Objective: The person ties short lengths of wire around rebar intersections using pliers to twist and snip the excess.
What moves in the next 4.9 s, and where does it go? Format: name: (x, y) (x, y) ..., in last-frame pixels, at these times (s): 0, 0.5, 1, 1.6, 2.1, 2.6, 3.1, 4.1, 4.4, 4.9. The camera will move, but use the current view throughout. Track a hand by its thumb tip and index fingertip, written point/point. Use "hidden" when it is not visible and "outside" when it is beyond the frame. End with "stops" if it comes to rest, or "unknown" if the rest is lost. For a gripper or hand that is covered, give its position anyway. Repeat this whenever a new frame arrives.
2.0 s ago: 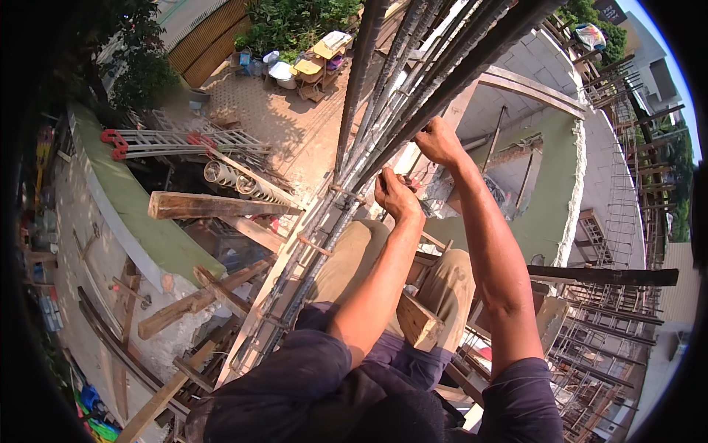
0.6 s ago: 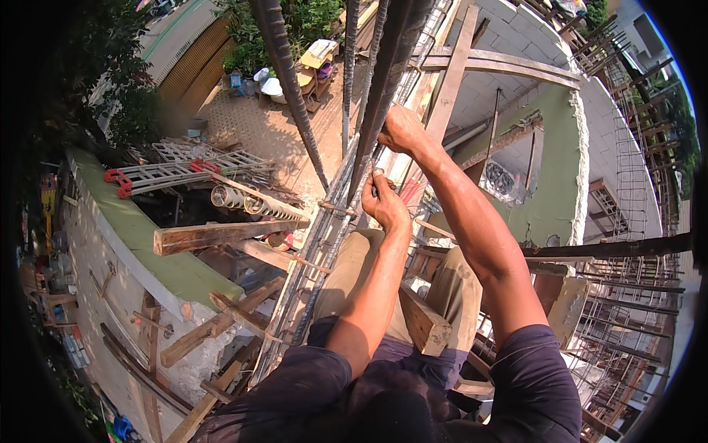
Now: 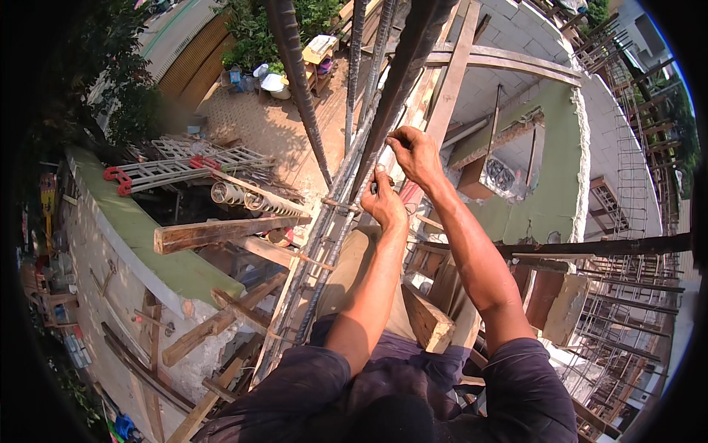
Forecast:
bundle of tie wires: (387, 186) (385, 186) (392, 195) (402, 220) (392, 205) hidden hidden hidden hidden (415, 204)
short length of tie wire: (384, 151) (387, 154) (389, 163) (394, 182) (386, 174) (378, 167) (399, 166) hidden hidden (405, 169)
left hand: (378, 166)/(383, 171) (381, 168)/(385, 173) (374, 182)/(382, 186) (381, 197)/(385, 194) (380, 172)/(377, 164) (365, 171)/(361, 163) (377, 161)/(374, 151) (368, 168)/(384, 164) (377, 169)/(388, 170) (395, 191)/(407, 196)
right hand: (391, 142)/(395, 141) (392, 138)/(395, 137) (390, 110)/(394, 112) (400, 163)/(402, 163) (366, 151)/(369, 146) (390, 166)/(388, 170) (416, 160)/(417, 165) (373, 141)/(378, 138) (366, 142)/(369, 132) (415, 157)/(418, 138)

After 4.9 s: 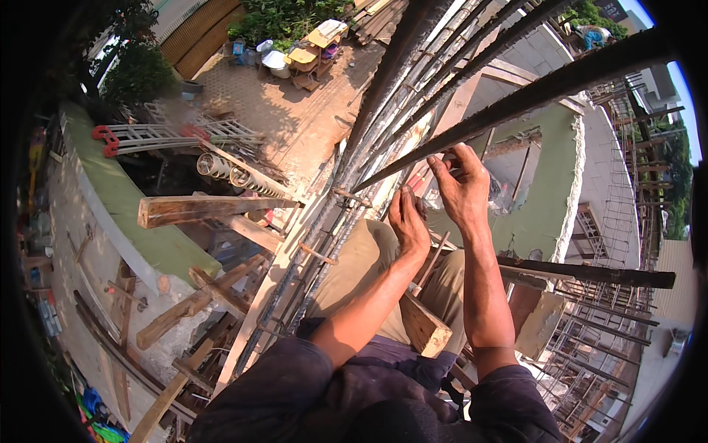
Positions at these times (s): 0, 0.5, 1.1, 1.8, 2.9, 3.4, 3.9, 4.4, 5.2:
bundle of tie wires: (419, 206) (414, 196) (408, 183) (405, 186) (397, 182) hidden hidden hidden hidden
short length of tie wire: (418, 169) hidden hidden hidden (396, 149) stops
left hand: (402, 190)/(412, 196) (393, 179)/(397, 164) (394, 165)/(401, 166) (390, 166)/(397, 179) stops
right hand: (433, 160)/(440, 142) (393, 175)/(382, 156) (412, 152)/(408, 145) (414, 131)/(413, 128) (411, 124)/(408, 117) (398, 129)/(396, 122) (401, 137)/(395, 130) (405, 143)/(403, 139) (401, 141)/(400, 132)

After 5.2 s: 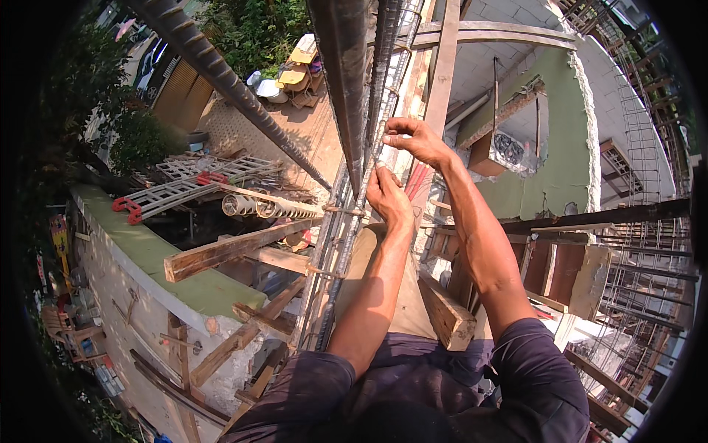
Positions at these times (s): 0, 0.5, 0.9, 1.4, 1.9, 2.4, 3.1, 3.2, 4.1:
short length of tie wire: (379, 151) (382, 143) (380, 145) (380, 153) (394, 133) (378, 150) (380, 144) (378, 143) (384, 144)
right hand: (386, 138)/(384, 129) (392, 127)/(393, 121) (389, 126)/(396, 107) (383, 139)/(384, 130) (415, 109)/(416, 106) (384, 142)/(388, 138) (392, 128)/(402, 122) (389, 137)/(392, 128) (385, 132)/(388, 128)

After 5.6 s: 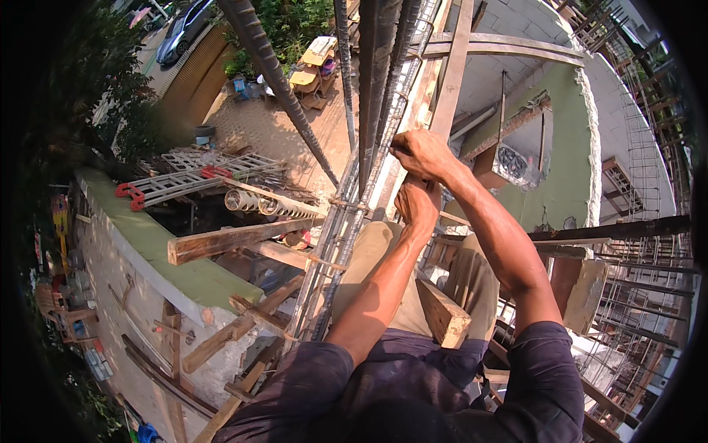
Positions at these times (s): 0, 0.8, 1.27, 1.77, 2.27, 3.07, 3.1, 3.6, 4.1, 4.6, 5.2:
red-handled pliers: hidden (441, 168) (445, 164) (417, 167) (410, 172) (414, 162) (413, 164) (414, 175) (415, 167) (566, 103) (642, 153)
left hand: (433, 176)/(422, 176) (420, 190)/(416, 188) (414, 192)/(410, 189) (421, 186)/(419, 184) (422, 186)/(419, 184) (419, 184)/(416, 185) stops
right hand: (394, 154)/(397, 149) (432, 162)/(447, 165) (433, 164)/(434, 170) (436, 169)/(428, 156) (439, 172)/(418, 147) (443, 162)/(413, 143) (444, 160)/(413, 143) (438, 174)/(411, 150) (427, 182)/(421, 156) (528, 137)/(552, 115) (610, 154)/(631, 140)

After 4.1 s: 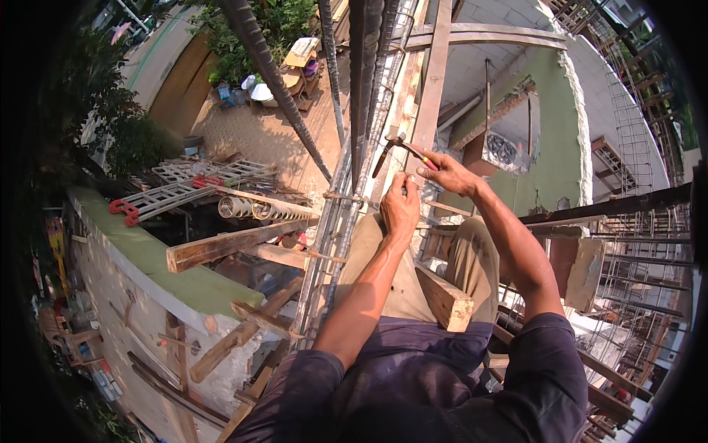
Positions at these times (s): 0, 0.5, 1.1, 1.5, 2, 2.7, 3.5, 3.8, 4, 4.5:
red-handled pliers: (405, 152) (534, 76) (623, 121) (570, 190) (491, 230) (439, 157) (409, 150) (414, 164) stops
bundle of tie wires: (406, 190) (403, 189) (403, 187) (406, 187) (399, 189) (403, 186) (404, 184) (405, 192) (394, 198) (410, 200)
left hand: (411, 179)/(408, 178) (407, 178)/(403, 179) (407, 179)/(403, 178) (410, 179)/(407, 178) (403, 177)/(402, 182) (409, 177)/(405, 180) (411, 176)/(406, 175) (412, 174)/(413, 174) (387, 161)/(400, 162) (409, 159)/(408, 163)
right hand: (417, 171)/(409, 147) (512, 118)/(535, 94) (595, 127)/(615, 112) (595, 227)/(586, 192) (500, 249)/(492, 224) (444, 169)/(437, 160) (417, 164)/(406, 145) (417, 182)/(419, 182) (421, 184)/(418, 178) (423, 168)/(422, 179)

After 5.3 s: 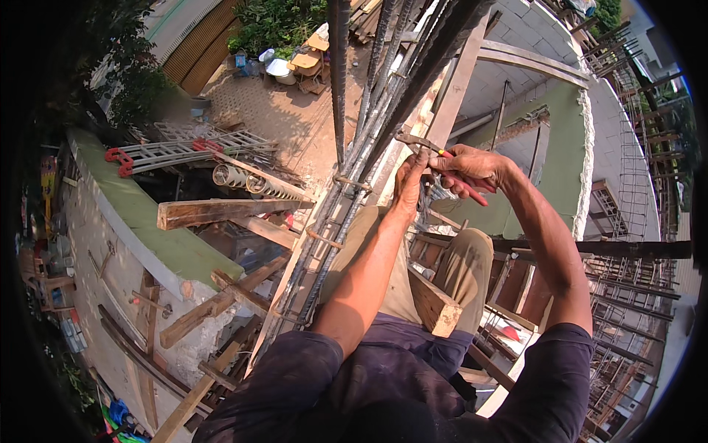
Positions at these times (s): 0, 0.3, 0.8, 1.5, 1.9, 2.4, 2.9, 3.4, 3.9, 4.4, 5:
red-handled pliers: (436, 156) (434, 155) (434, 162) (435, 166) (440, 159) (440, 156) (435, 168) (438, 163) (431, 155) (439, 166) (493, 159)
bundle of tie wires: (426, 190) (435, 189) (433, 194) (429, 196) (448, 193) (456, 189) (432, 199) (447, 190) (451, 183) (429, 198) (475, 192)
left hand: (423, 153)/(432, 158) (437, 140)/(446, 152) (434, 142)/(443, 155) (442, 147)/(445, 162) (445, 143)/(448, 156) (448, 139)/(450, 151) (441, 147)/(443, 164) (440, 137)/(444, 153) (431, 147)/(443, 156) (421, 151)/(434, 166) (499, 194)/(493, 192)
right hand: (433, 162)/(441, 177) (452, 183)/(456, 161) (453, 194)/(461, 184) (449, 189)/(457, 205) (470, 208)/(470, 162) (465, 189)/(472, 162) (446, 202)/(442, 202) (467, 195)/(466, 181) (449, 198)/(461, 175) (455, 194)/(436, 207) (497, 203)/(490, 207)

